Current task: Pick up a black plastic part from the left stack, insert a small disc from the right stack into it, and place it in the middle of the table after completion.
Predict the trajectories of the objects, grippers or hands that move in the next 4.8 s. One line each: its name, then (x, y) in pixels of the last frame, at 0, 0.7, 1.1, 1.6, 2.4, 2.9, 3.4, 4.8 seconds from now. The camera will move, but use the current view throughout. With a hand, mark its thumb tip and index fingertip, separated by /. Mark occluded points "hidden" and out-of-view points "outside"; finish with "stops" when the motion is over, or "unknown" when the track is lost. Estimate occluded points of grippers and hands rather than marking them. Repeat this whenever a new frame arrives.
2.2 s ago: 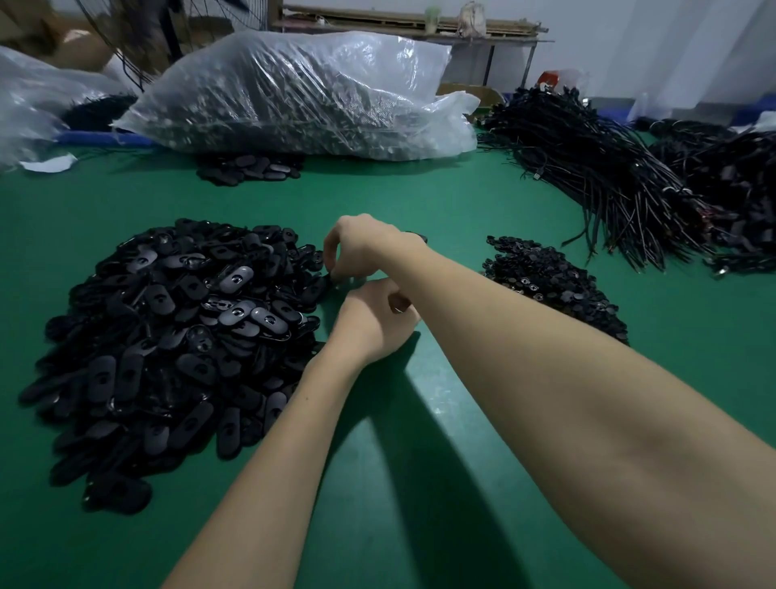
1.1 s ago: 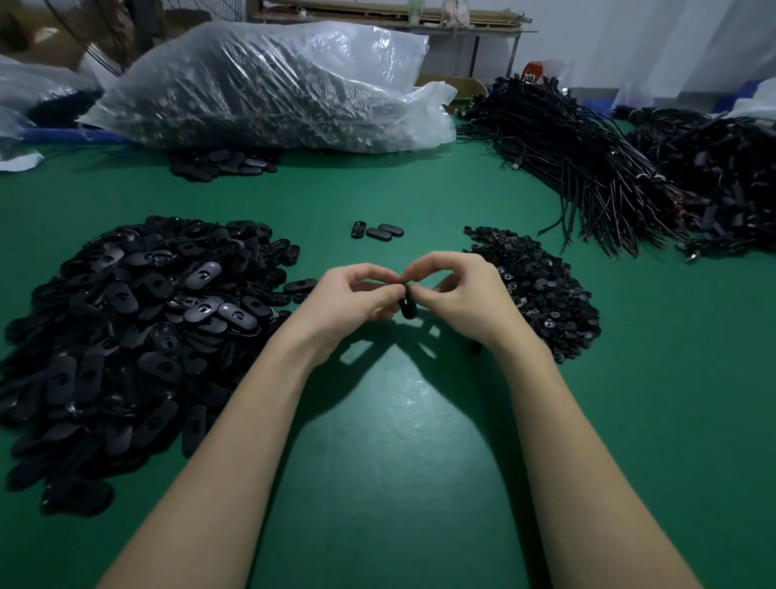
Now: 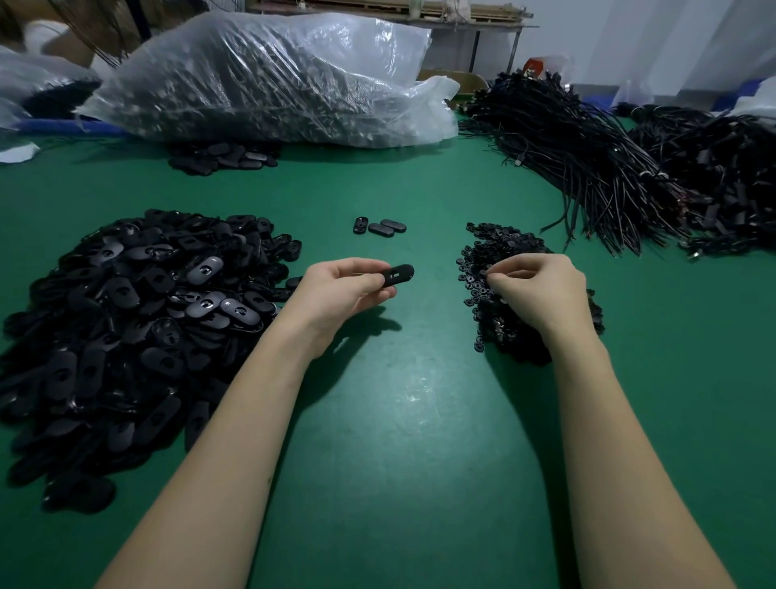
small black disc: hidden (470, 266) (430, 270) (418, 271) hidden hidden hidden hidden
left hand: (378, 283)/(387, 274) (384, 284)/(388, 275) (388, 284)/(393, 273) (393, 282)/(394, 272) (397, 280)/(400, 272) (399, 279)/(403, 272) (398, 280)/(399, 274) (390, 276)/(395, 275)
right hand: (496, 276)/(484, 273) (469, 269)/(469, 261) (432, 276)/(419, 263) (420, 275)/(418, 269) (413, 269)/(413, 267) (412, 273)/(417, 271) (402, 274)/(409, 275) (406, 277)/(407, 278)

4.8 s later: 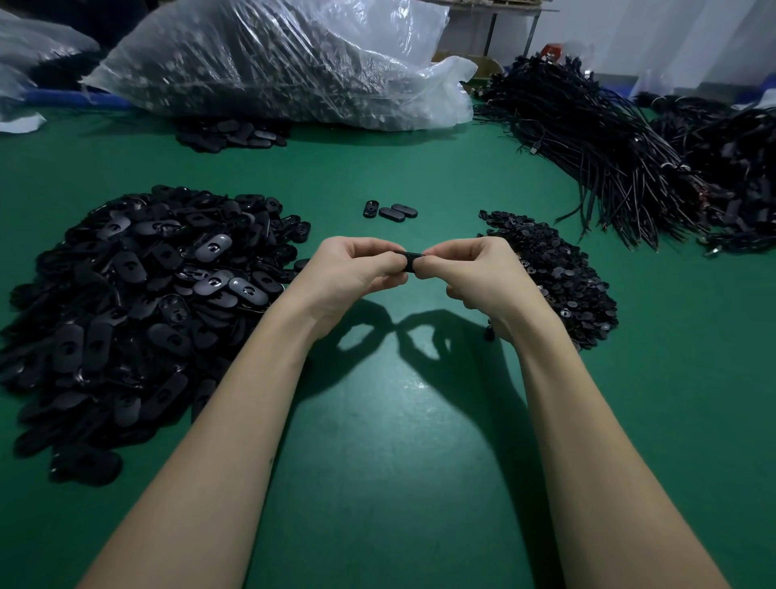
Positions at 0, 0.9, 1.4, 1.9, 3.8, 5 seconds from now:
black oval plastic part: (410, 261) (407, 266) (403, 265) (400, 270) hidden (393, 216)
black oval plastic part: hidden hidden hidden hidden (309, 227) (407, 260)
left hand: (402, 261)/(407, 260) (401, 268)/(406, 265) (396, 270)/(399, 263) (394, 275)/(400, 272) (404, 265)/(404, 269) (402, 260)/(400, 254)
right hand: (417, 262)/(419, 264) (410, 265)/(418, 270) (406, 264)/(414, 267) (402, 272)/(411, 279) (317, 225)/(316, 220) (479, 286)/(478, 285)

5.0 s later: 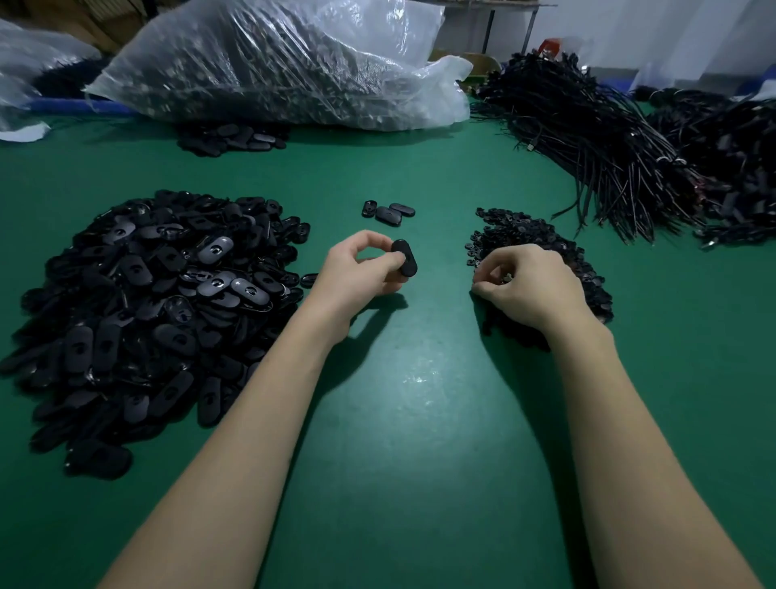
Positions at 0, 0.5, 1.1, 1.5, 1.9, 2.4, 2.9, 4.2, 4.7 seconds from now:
black oval plastic part: (404, 257) (411, 254) (418, 250) (408, 246) (411, 248) (422, 256) (423, 256) (418, 261) (412, 269)
left hand: (399, 258)/(397, 252) (403, 255)/(401, 242) (411, 258)/(397, 249) (411, 263)/(411, 247) (415, 252)/(416, 239) (409, 252)/(419, 250) (415, 251)/(424, 250) (410, 265)/(414, 261) (408, 272)/(411, 272)
right hand: (475, 282)/(474, 281) (440, 247)/(439, 247) (448, 241)/(444, 239) (432, 253)/(431, 251) (437, 252)/(435, 249) (439, 257)/(435, 256) (434, 254)/(436, 254) (424, 262)/(429, 264) (415, 271)/(423, 276)

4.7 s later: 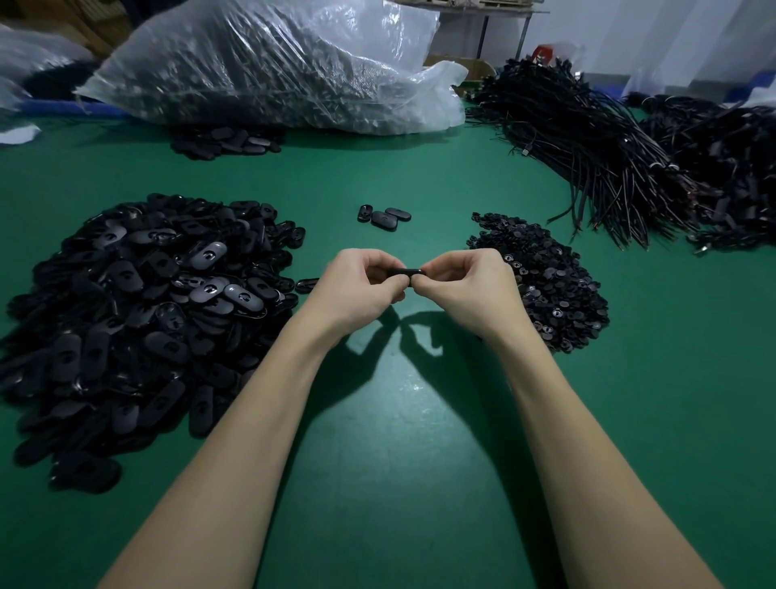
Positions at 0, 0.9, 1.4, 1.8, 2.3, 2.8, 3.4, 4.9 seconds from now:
black oval plastic part: (409, 274) (386, 230) stops
black oval plastic part: (307, 285) (307, 285) (342, 281) (370, 277) (407, 272) (392, 270) (400, 265) (405, 269)
left hand: (404, 278)/(408, 278) (403, 266)/(387, 279) unknown
right hand: (411, 277)/(419, 282) (387, 216)/(389, 213) unknown

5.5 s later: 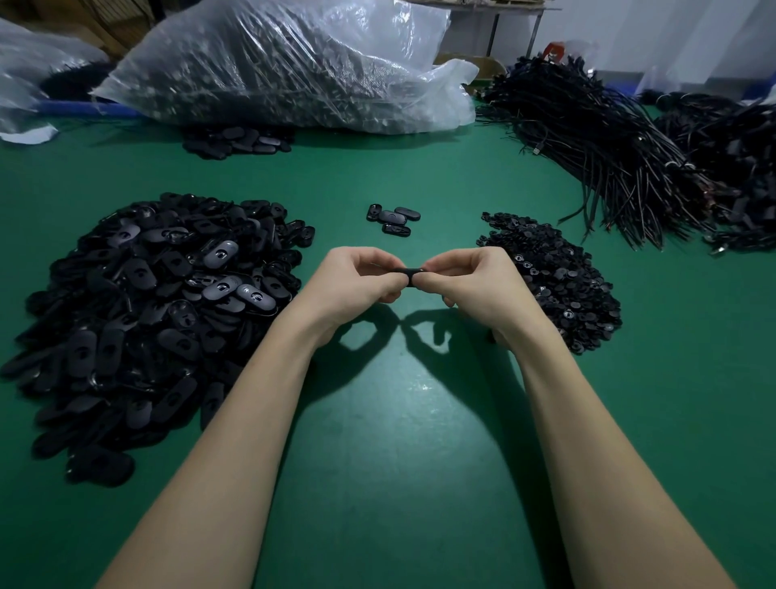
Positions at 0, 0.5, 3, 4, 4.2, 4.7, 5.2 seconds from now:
black oval plastic part: (411, 276) (411, 280) (401, 242) stops
black oval plastic part: hidden hidden (394, 213) (408, 269) (405, 267) (398, 262) (401, 262)
left hand: (402, 282)/(404, 276) (404, 283)/(405, 282) (409, 260)/(407, 271) (397, 273)/(405, 263) (395, 274)/(399, 263) (386, 279)/(399, 252) (397, 270)/(400, 253)
right hand: (413, 277)/(422, 273) (412, 282)/(420, 283) (394, 228)/(393, 211) (516, 290)/(503, 287) (527, 288)/(511, 277) (506, 281)/(493, 271) (491, 277)/(478, 272)

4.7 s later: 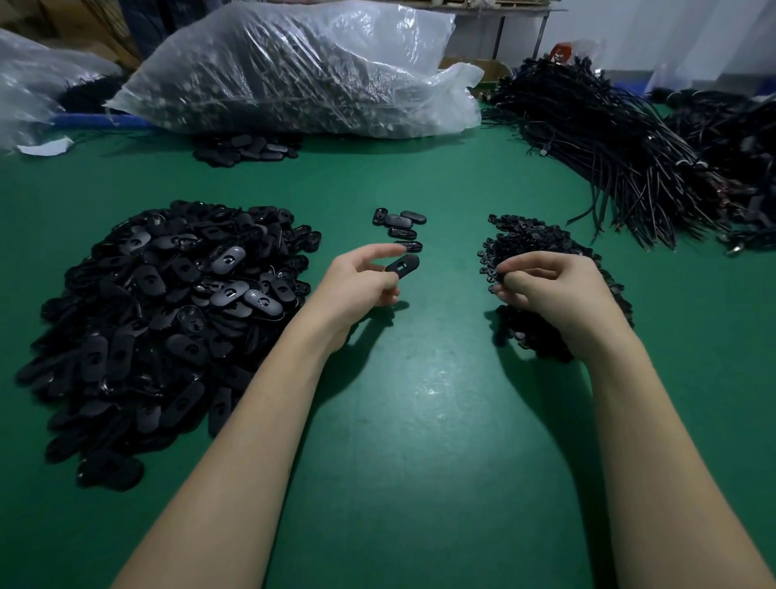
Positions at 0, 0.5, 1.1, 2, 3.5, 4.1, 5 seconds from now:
black oval plastic part: (404, 266) (407, 265) (415, 274) (439, 271) stops
small black disc: (500, 278) (490, 277) (490, 271) (456, 268) hidden hidden hidden
left hand: (391, 283)/(405, 255) (403, 274)/(405, 257) (409, 272)/(410, 262) (427, 270)/(426, 266) (435, 279)/(429, 275) (435, 281)/(435, 271) (431, 282)/(434, 270)
right hand: (513, 283)/(500, 274) (498, 280)/(485, 274) (493, 273)/(491, 268) (464, 272)/(445, 262) (445, 266)/(454, 265) (445, 280)/(451, 272) (445, 280)/(450, 277)

